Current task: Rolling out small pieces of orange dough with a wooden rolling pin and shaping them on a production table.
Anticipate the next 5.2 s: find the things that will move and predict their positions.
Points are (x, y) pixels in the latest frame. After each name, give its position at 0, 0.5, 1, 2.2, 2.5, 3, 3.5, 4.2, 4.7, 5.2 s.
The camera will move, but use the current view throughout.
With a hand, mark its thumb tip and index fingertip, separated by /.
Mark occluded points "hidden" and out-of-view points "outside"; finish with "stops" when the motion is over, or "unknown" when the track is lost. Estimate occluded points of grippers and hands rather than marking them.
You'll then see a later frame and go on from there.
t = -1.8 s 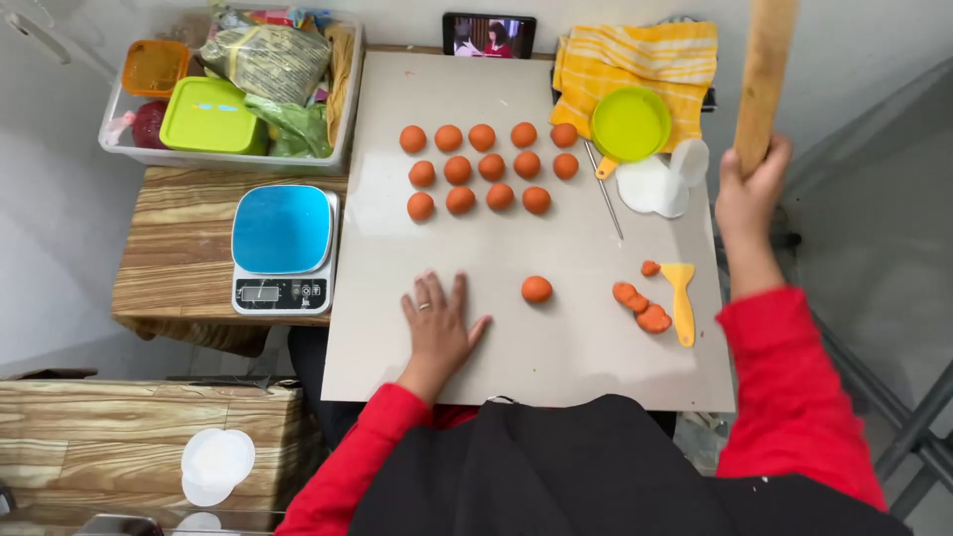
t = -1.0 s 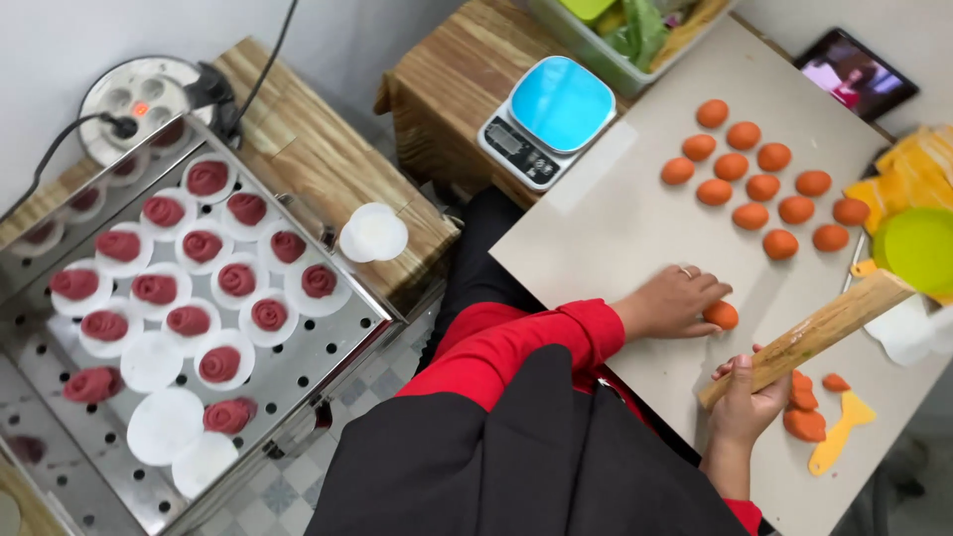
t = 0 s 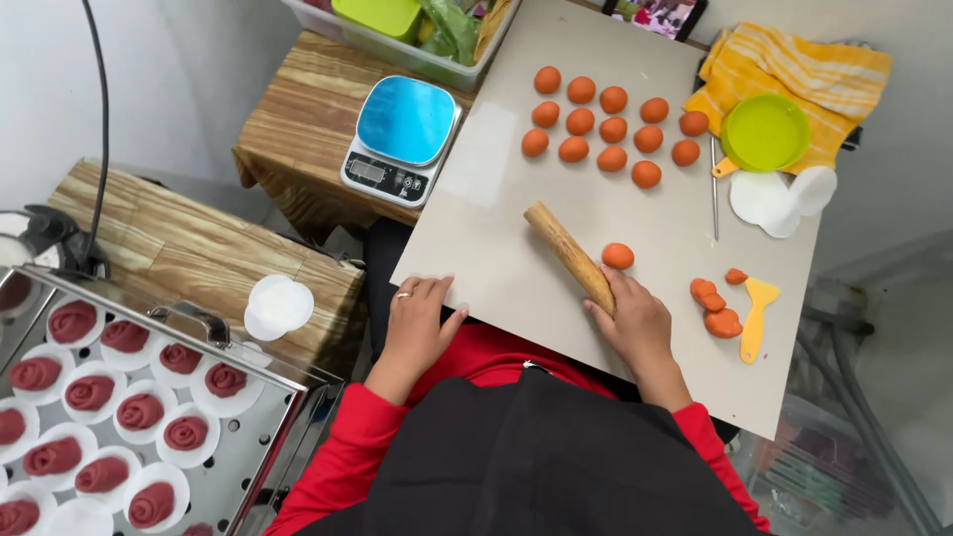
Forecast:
steel steamer tray with red dough roses: (104, 447) (104, 447) (104, 447) (104, 447) (39, 468) (26, 480) (54, 466) (262, 339) (391, 260) (282, 278)
steel steamer tray with empty paper liners: hidden hidden hidden hidden hidden hidden hidden (151, 445) outside outside
left hand: (464, 314)/(451, 282) (537, 293)/(517, 248) (533, 296)/(516, 251) unknown
right hand: (584, 305)/(602, 268) (589, 306)/(611, 276) (587, 301)/(609, 278) (225, 417)/(227, 334) (224, 393)/(235, 332) (237, 391)/(213, 337) (309, 373)/(288, 343) unknown

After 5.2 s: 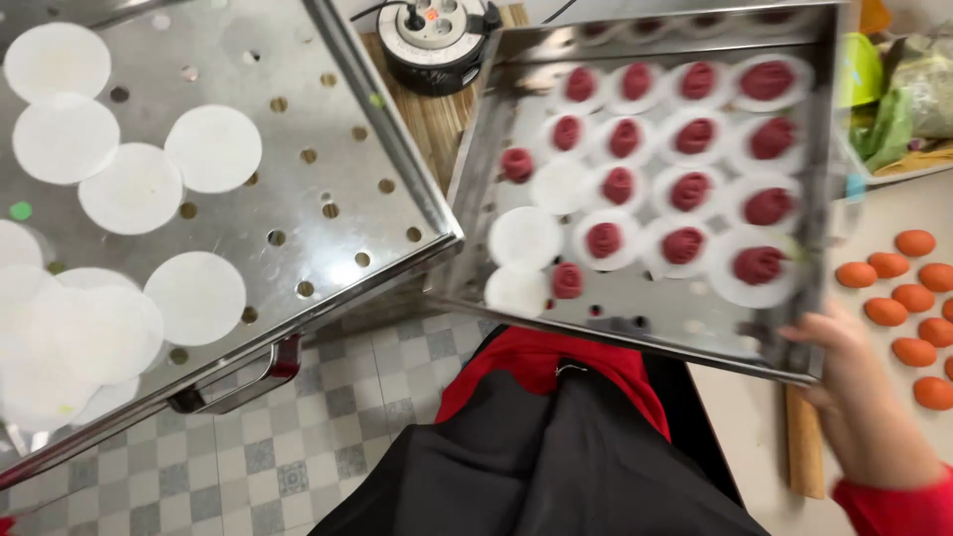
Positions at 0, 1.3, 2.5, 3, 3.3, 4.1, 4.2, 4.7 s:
steel steamer tray with empty paper liners: (164, 194) (405, 230) (406, 217) (401, 225) (404, 228) (392, 230) (402, 227) (426, 221)
bunch of round white paper liners: (538, 211) (538, 211) (540, 202) (543, 202) (634, 181) (553, 222) (590, 204) (761, 149)
left hand: (53, 322)/(59, 305) (277, 313)/(257, 282) (302, 275)/(288, 252) (307, 280)/(315, 283) (308, 291)/(318, 290) (312, 299)/(315, 297) (313, 301)/(316, 296) (318, 282)/(331, 285)
right hand: (792, 347)/(775, 298) (549, 250)/(545, 229) (557, 205)/(550, 169) (573, 201)/(555, 188) (623, 184)/(637, 167) (568, 216)/(566, 206) (606, 194)/(619, 179) (752, 133)/(820, 98)

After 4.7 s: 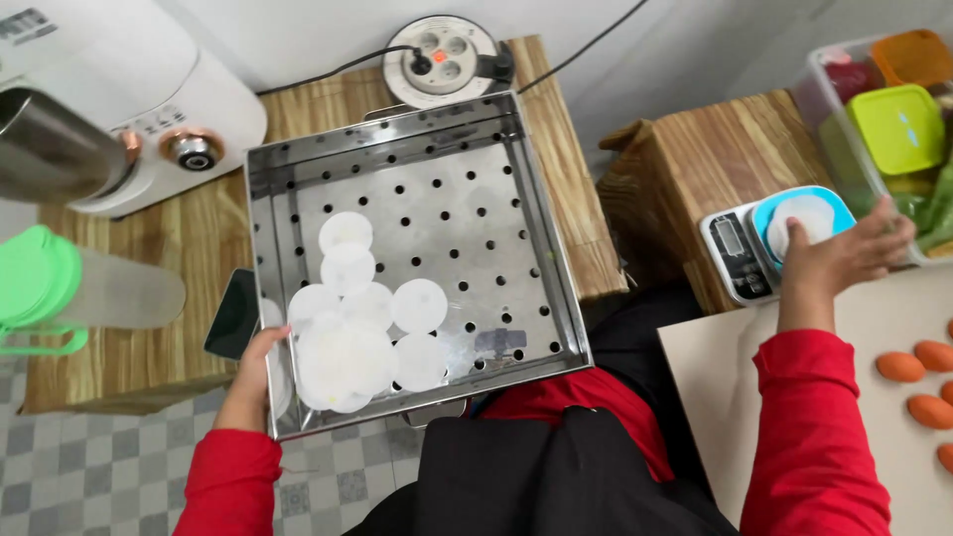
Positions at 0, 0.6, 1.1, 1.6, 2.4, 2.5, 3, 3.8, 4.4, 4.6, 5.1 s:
wooden rolling pin: (832, 496) (832, 496) (832, 496) (832, 496) (832, 496) (832, 496) (836, 502) (841, 508) (844, 503) (849, 492) (864, 522)
orange dough piece: (869, 533) (869, 533) (869, 533) (869, 533) (869, 533) (869, 533) (869, 533) (869, 533) outside (899, 529) (869, 514)
steel steamer tray with empty paper liners: (414, 265) (431, 279) (497, 257) (493, 217) (449, 236) (443, 226) (546, 229) stops
left hand: (287, 328)/(303, 330) (300, 355)/(323, 353) (339, 323)/(360, 322) (365, 286)/(381, 289) (325, 293)/(340, 296) (315, 289)/(331, 290) (475, 202)/(490, 169) (825, 506)/(852, 482) (841, 505)/(852, 467) (848, 498)/(854, 457) (855, 519)/(858, 476)
right hand: (796, 218)/(886, 200) (614, 272)/(576, 287) (670, 265)/(641, 270) (657, 233)/(634, 234) (613, 240)/(592, 259) (616, 245)/(596, 259) (814, 428)/(798, 396) outside outside outside/(934, 534) outside

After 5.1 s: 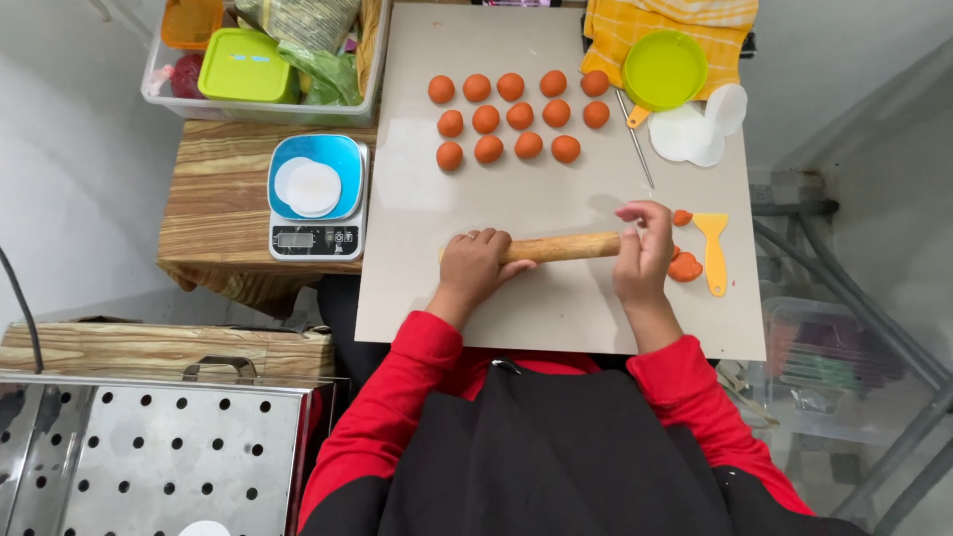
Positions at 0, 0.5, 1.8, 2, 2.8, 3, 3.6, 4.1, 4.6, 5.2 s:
wooden rolling pin: (545, 249) (533, 246) (531, 258) (527, 241) (529, 277) (528, 283) (525, 249) (603, 221) (672, 211) (665, 212)
orange dough piece: (540, 244) (526, 260) stops
left hand: (531, 266)/(503, 245) (491, 230)/(490, 213) (504, 261)/(490, 220) (498, 234)/(485, 184) (502, 302)/(487, 256) (500, 318)/(485, 268) (505, 242)/(486, 208) (497, 247)/(483, 208) (531, 244)/(524, 240) (505, 268)/(483, 233)
right hand: (623, 231)/(624, 209) (567, 227)/(567, 215) (555, 256)/(567, 217) (552, 223)/(559, 182) (555, 307)/(562, 264) (551, 316)/(563, 272) (535, 236)/(551, 197) (612, 263)/(622, 235) (662, 254)/(650, 237) (652, 252)/(642, 243)

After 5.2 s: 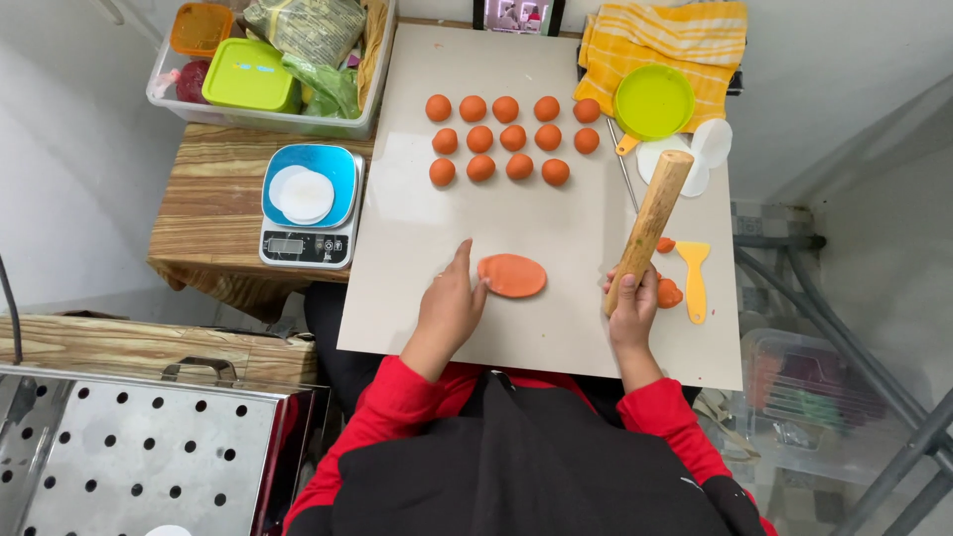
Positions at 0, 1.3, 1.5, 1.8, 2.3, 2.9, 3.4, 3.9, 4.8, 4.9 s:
wooden rolling pin: (646, 234) (514, 293) (515, 298) (520, 299) (517, 295) (516, 284) (514, 258) (516, 235) (513, 254) (513, 257)
left hand: (488, 280)/(469, 245) (516, 311)/(510, 254) (517, 316)/(510, 256) (524, 317)/(517, 258) (497, 288)/(464, 240) (478, 249)/(479, 229) (486, 230)/(474, 190) (487, 198)/(473, 157) (484, 220)/(465, 180) (484, 229)/(466, 190)
right hand: (633, 272)/(625, 263) (528, 327)/(515, 329) (531, 328)/(516, 335) (536, 332)/(519, 335) (542, 332)/(543, 305) (539, 304)/(543, 272) (540, 248)/(556, 212) (546, 207)/(565, 165) (539, 243)/(552, 208) (538, 252)/(552, 214)

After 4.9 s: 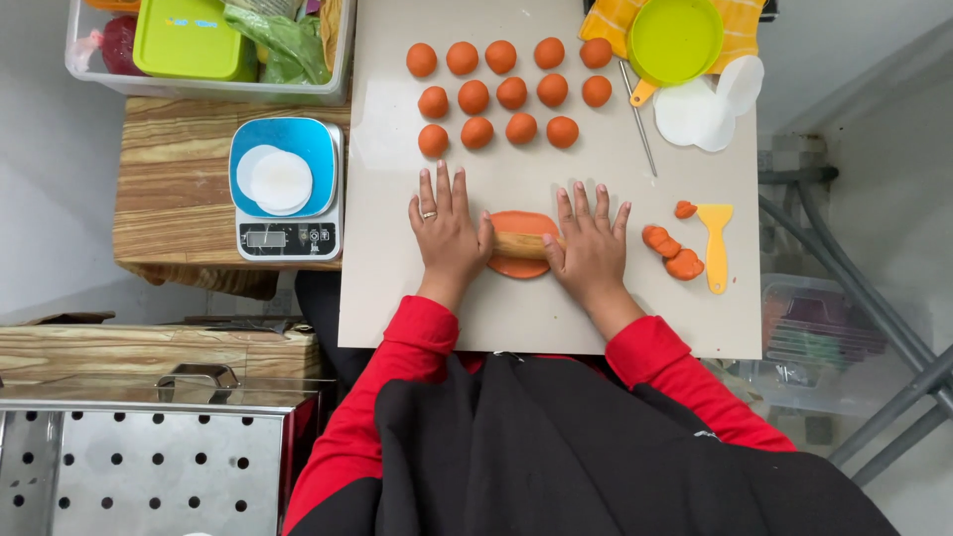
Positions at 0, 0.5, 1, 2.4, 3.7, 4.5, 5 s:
wooden rolling pin: (520, 246) (514, 274) (519, 260) (521, 247) (522, 238) (520, 212) (521, 231)
left hand: (486, 216)/(462, 173) (486, 271)/(460, 231) (489, 244)/(460, 204) (502, 232)/(468, 189) (511, 209)/(465, 159) (516, 169)/(461, 118) (519, 210)/(466, 153)
right hand: (546, 237)/(560, 193) (539, 295)/(563, 249) (539, 269)/(562, 221) (543, 247)/(554, 206) (546, 221)/(553, 175) (539, 187)/(556, 122) (538, 223)/(553, 165)

